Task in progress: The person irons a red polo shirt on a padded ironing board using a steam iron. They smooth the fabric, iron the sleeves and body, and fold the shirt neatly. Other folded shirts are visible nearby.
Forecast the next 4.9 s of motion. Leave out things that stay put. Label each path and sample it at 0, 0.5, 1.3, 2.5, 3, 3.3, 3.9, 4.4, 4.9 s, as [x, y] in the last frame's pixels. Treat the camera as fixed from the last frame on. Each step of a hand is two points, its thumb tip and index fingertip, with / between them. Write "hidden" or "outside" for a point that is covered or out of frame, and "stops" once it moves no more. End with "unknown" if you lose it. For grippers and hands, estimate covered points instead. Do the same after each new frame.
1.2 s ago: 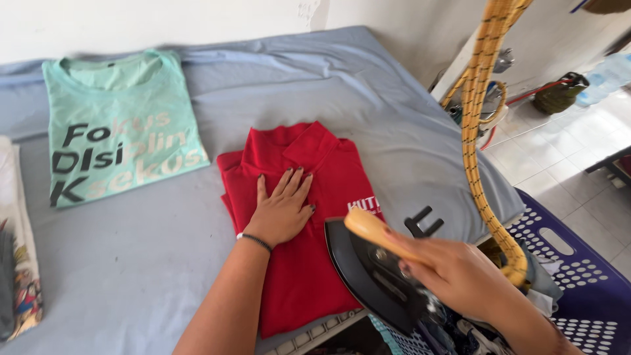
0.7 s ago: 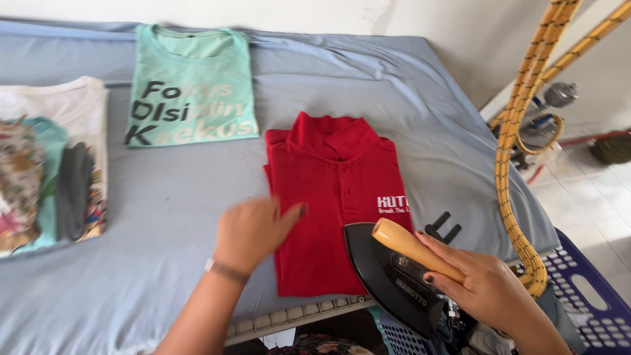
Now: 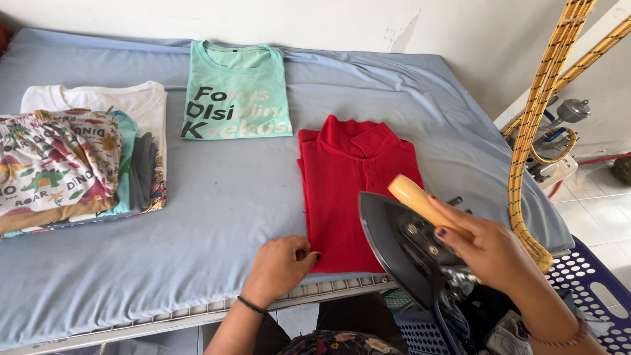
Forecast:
black steam iron with wooden handle: [414, 240] [342, 195] [350, 240] [426, 188] [418, 256] [389, 250] [318, 164] [358, 235] [424, 211]
left hand: [315, 255]/[304, 259] [314, 251]/[303, 255] [311, 254]/[304, 258] [314, 255]/[305, 258] [308, 261]/[299, 265] [309, 263]/[300, 266] [305, 257]/[298, 260] [306, 262]/[300, 261] [299, 269]/[297, 268]
right hand: [435, 235]/[433, 198] [354, 179]/[343, 146] [363, 232]/[347, 195] [439, 177]/[439, 145] [436, 262]/[423, 223] [407, 249]/[402, 206] [322, 145]/[312, 119] [374, 236]/[358, 200] [443, 206]/[439, 178]

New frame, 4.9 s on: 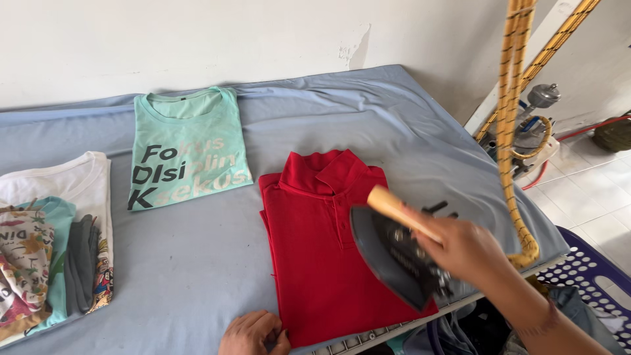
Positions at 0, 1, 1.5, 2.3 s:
black steam iron with wooden handle: [399, 247] [375, 310] [284, 221] [383, 299]
right hand: [418, 237]/[408, 207] [401, 303]/[377, 264] [287, 204]/[269, 174] [403, 298]/[387, 263]

